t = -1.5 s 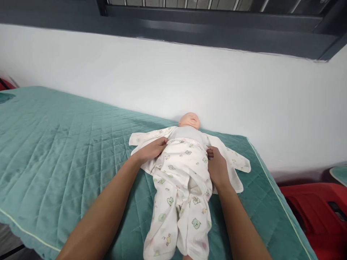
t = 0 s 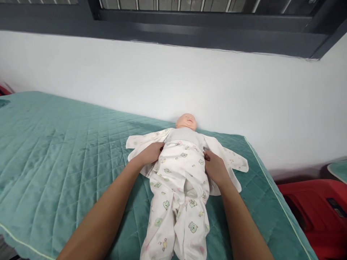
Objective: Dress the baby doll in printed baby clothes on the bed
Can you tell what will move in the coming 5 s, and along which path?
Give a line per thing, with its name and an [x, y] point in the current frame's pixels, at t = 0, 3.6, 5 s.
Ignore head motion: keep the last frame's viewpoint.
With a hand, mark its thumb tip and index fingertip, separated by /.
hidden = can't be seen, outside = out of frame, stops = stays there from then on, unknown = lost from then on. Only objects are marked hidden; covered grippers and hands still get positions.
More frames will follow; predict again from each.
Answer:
left hand: [165, 153]/[168, 153] [165, 147]/[168, 145] [177, 135]/[176, 135]
right hand: [202, 159]/[200, 159] [204, 153]/[204, 151] [194, 138]/[196, 142]

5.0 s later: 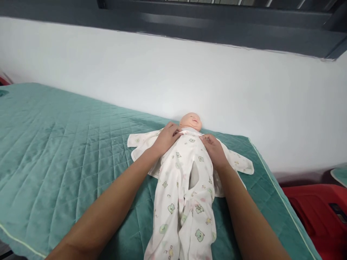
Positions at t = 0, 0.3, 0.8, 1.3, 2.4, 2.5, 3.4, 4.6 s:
white printed baby pants: [184, 189] [185, 189] [184, 190] [184, 187] [183, 181] [182, 182] [184, 197] [183, 190]
left hand: [182, 133]/[181, 133] [178, 134]/[176, 131] [180, 136]/[179, 138] [178, 128]/[175, 132] [167, 140]/[172, 132] [162, 143]/[167, 133] [163, 246]/[169, 245] [183, 256]/[191, 252]
right hand: [200, 137]/[201, 141] [201, 137]/[201, 142] [201, 140]/[203, 144] [202, 134]/[203, 142] [207, 147]/[203, 140] [211, 156]/[208, 146] [176, 252]/[169, 245] [202, 254]/[198, 241]

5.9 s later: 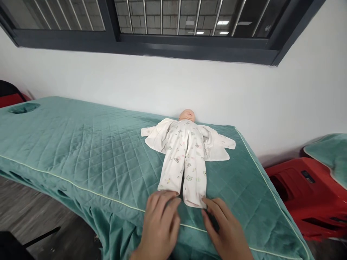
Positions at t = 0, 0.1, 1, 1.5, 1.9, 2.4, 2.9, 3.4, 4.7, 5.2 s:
white printed baby shirt: [209, 142] [209, 142] [209, 142] [209, 142] [209, 140] [211, 142] [210, 143] [209, 142] [187, 148] [187, 149]
left hand: [172, 208]/[182, 200] [159, 202]/[166, 192] [156, 196]/[160, 194] [168, 154]/[172, 153] [177, 156]/[180, 154] [175, 156]/[176, 156] [164, 150]/[169, 149] [153, 141]/[151, 144] [187, 121]/[187, 123] [185, 120]/[185, 123]
right hand: [206, 212]/[201, 200] [204, 209]/[200, 199] [191, 191]/[185, 189] [206, 163]/[200, 160] [202, 158]/[197, 157] [212, 167]/[206, 169] [213, 164]/[210, 166] [224, 155]/[228, 160] [190, 122]/[194, 125] [196, 119]/[194, 122]

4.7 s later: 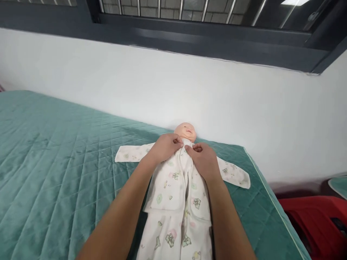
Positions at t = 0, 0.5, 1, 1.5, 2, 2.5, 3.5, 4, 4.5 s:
left hand: [181, 144]/[181, 147] [179, 143]/[178, 146] [187, 141]/[187, 142] [187, 142]/[188, 139] [184, 145]/[187, 136] [183, 146]/[188, 141] [180, 144]/[187, 146] [185, 143]/[187, 145] [185, 142]/[190, 143]
right hand: [186, 145]/[191, 150] [194, 143]/[192, 146] [191, 145]/[188, 143] [188, 146]/[185, 144] [188, 148]/[187, 145] [189, 148]/[189, 146] [196, 150]/[187, 149] [194, 151]/[185, 146] [194, 150]/[188, 145]

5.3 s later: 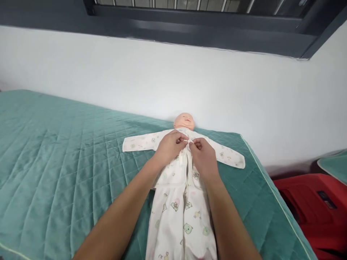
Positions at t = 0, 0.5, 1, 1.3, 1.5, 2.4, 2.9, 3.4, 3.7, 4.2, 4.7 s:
left hand: [186, 142]/[189, 141] [185, 142]/[186, 142] [186, 140]/[186, 139] [185, 141]/[186, 140] [188, 139]/[187, 141] [188, 156]/[185, 158] [192, 154]/[187, 154] [186, 155]/[186, 157] [183, 157]/[184, 150] [182, 152]/[186, 153] [170, 133]/[176, 133]
right hand: [191, 143]/[192, 146] [190, 141]/[189, 146] [189, 140]/[188, 140] [184, 145]/[187, 140] [185, 145]/[186, 140] [188, 148]/[196, 161] [189, 146]/[192, 160] [190, 146]/[191, 153] [189, 155]/[190, 156] [193, 148]/[192, 152] [201, 139]/[201, 136]

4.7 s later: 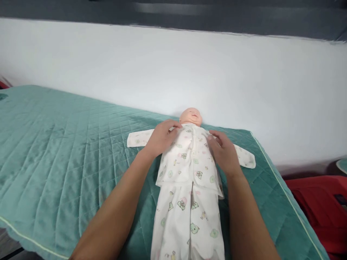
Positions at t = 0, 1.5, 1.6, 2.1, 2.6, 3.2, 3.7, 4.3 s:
white printed baby pants: [188, 207] [188, 229] [187, 226] [190, 213] [190, 219] [189, 224] [188, 217] [190, 220]
left hand: [176, 129]/[182, 130] outside outside outside outside outside outside outside
right hand: [209, 136]/[208, 133] outside outside outside/[220, 256] outside outside outside outside

